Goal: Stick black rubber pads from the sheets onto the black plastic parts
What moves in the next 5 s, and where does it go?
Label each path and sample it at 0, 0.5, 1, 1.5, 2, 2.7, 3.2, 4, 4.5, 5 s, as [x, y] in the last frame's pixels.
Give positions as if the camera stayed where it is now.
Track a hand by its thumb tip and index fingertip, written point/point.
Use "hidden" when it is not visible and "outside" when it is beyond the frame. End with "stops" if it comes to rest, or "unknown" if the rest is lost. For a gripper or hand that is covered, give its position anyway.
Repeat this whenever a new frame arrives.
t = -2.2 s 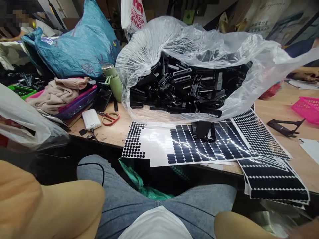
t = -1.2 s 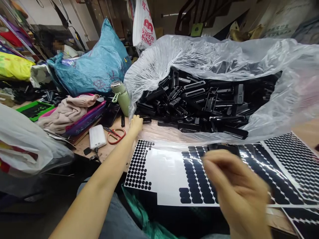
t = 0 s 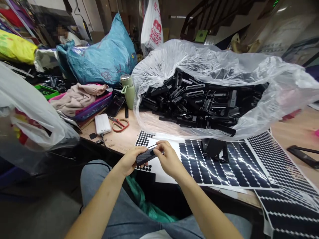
black plastic part: [147, 156] [158, 161] [165, 160] [161, 157] [164, 164] [166, 168] hidden hidden hidden hidden
black plastic part: hidden hidden hidden hidden hidden hidden [153, 103] [150, 109] [138, 139] [154, 152]
left hand: [148, 148]/[149, 153] [164, 155]/[165, 161] [167, 157]/[168, 159] [162, 151]/[163, 155] [167, 157]/[167, 164] [168, 160]/[168, 167] [176, 115]/[171, 110] [155, 106]/[154, 103] [138, 130]/[146, 134] [157, 142]/[162, 149]
right hand: [157, 149]/[157, 154] [170, 160]/[170, 162] [184, 143]/[188, 143] [188, 147]/[186, 150] [186, 162]/[187, 166] [187, 165]/[189, 169] [190, 162]/[192, 162] [153, 146]/[152, 146] [153, 139]/[152, 141] [163, 148]/[162, 152]

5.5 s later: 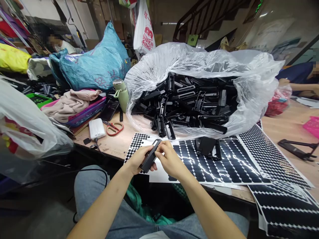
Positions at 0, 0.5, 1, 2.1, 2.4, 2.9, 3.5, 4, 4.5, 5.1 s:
black plastic part: [151, 156] [153, 157] [157, 164] [155, 165] [155, 167] [155, 169] hidden hidden hidden hidden
black plastic part: [161, 127] [161, 127] [161, 127] [161, 127] [161, 127] [161, 127] [161, 126] [144, 120] [152, 151] [163, 153]
left hand: [153, 145]/[159, 153] [156, 146]/[161, 153] [161, 154]/[162, 158] [159, 158]/[162, 164] [160, 160]/[162, 166] [160, 162]/[163, 168] [167, 132]/[164, 130] [146, 124]/[146, 117] [154, 157]/[166, 141] [160, 161]/[169, 147]
right hand: [158, 151]/[159, 155] [159, 152]/[159, 156] [178, 145]/[181, 144] [169, 159]/[172, 162] [169, 161]/[172, 165] [170, 163]/[171, 167] [166, 155]/[168, 155] [143, 157]/[142, 157] [160, 146]/[161, 150] [164, 153]/[172, 146]

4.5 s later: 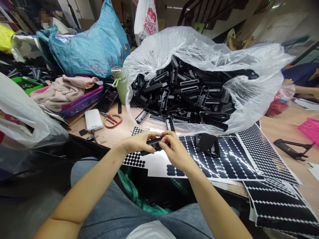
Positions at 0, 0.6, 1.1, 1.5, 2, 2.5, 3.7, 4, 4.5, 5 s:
black plastic part: [153, 146] [165, 148] [166, 145] [160, 143] [156, 144] [166, 144] [181, 153] [182, 153] [165, 153] [140, 136]
left hand: [155, 152]/[168, 136] [161, 157]/[170, 142] [162, 154]/[159, 137] [158, 148]/[154, 138] [156, 149]/[151, 139] [164, 149]/[160, 138] [182, 157]/[180, 146] [179, 157]/[175, 146] [157, 146]/[158, 145] [130, 132]/[134, 131]
right hand: [162, 141]/[163, 146] [166, 149]/[173, 141] [173, 145]/[172, 141] [179, 142]/[180, 141] [180, 142]/[179, 141] [180, 142]/[179, 146] [185, 152]/[184, 156] [185, 149]/[191, 148] [172, 143]/[172, 138] [142, 154]/[140, 153]

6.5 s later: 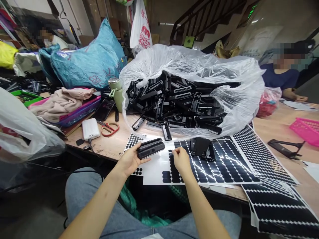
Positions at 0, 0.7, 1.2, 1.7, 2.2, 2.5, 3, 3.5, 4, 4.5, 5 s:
black plastic part: [151, 148] [157, 153] [157, 155] [159, 155] [158, 156] [156, 208] hidden hidden hidden hidden hidden
black plastic part: [138, 123] [138, 123] [138, 123] [138, 123] [138, 123] [138, 123] [138, 135] [139, 148] [145, 157] [148, 158] [154, 158]
left hand: [143, 142]/[147, 142] [149, 145]/[156, 147] [150, 147]/[156, 150] [151, 147]/[158, 148] [149, 151]/[155, 151] [147, 218]/[158, 198] unknown
right hand: [174, 150]/[174, 153] [158, 155]/[159, 159] [160, 156]/[160, 161] [160, 157]/[161, 161] [162, 157]/[169, 156] [185, 162]/[190, 160] [156, 160]/[156, 161] [143, 166]/[141, 169] [151, 156]/[152, 160] [156, 157]/[157, 161] [174, 154]/[176, 154]

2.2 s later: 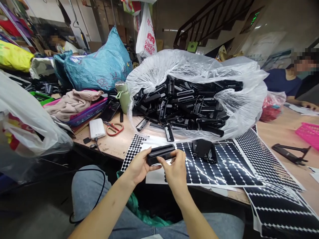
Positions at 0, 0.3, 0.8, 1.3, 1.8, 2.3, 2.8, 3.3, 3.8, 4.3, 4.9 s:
black plastic part: [160, 155] [158, 204] hidden hidden hidden hidden hidden hidden hidden hidden hidden
black plastic part: [142, 124] [142, 124] [140, 135] [139, 147] [145, 158] [150, 159] [157, 159] [153, 156] [155, 160] [154, 161] [155, 164]
left hand: [152, 150]/[157, 150] [150, 213]/[160, 195] unknown
right hand: [164, 156]/[171, 155] [187, 161]/[191, 161] [158, 159]/[158, 160] [146, 165]/[144, 167] [154, 154]/[155, 158] [159, 156]/[159, 160] [176, 155]/[178, 155] [177, 155]/[178, 154] [160, 158]/[160, 163] [161, 160]/[160, 165] [162, 159]/[164, 159]

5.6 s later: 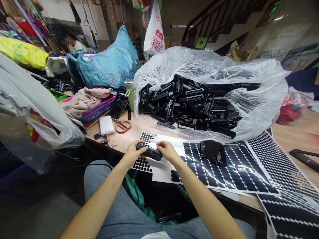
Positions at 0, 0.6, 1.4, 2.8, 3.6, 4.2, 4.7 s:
black plastic part: [150, 152] [134, 148] [132, 144] [158, 154] [164, 154] [165, 157] [166, 158]
sheet of round black pads: [146, 153] [143, 152] [143, 139] [149, 138] stops
left hand: [147, 146]/[145, 140] [130, 142]/[127, 139] [124, 141]/[121, 140] [155, 150]/[153, 147] [155, 151]/[156, 147] [157, 154]/[158, 150] [157, 154]/[158, 151]
right hand: [158, 145]/[156, 144] [164, 139]/[165, 136] [149, 151]/[149, 152] [182, 148]/[183, 147] [180, 152]/[178, 154] [181, 155]/[180, 157] [181, 155]/[180, 158]

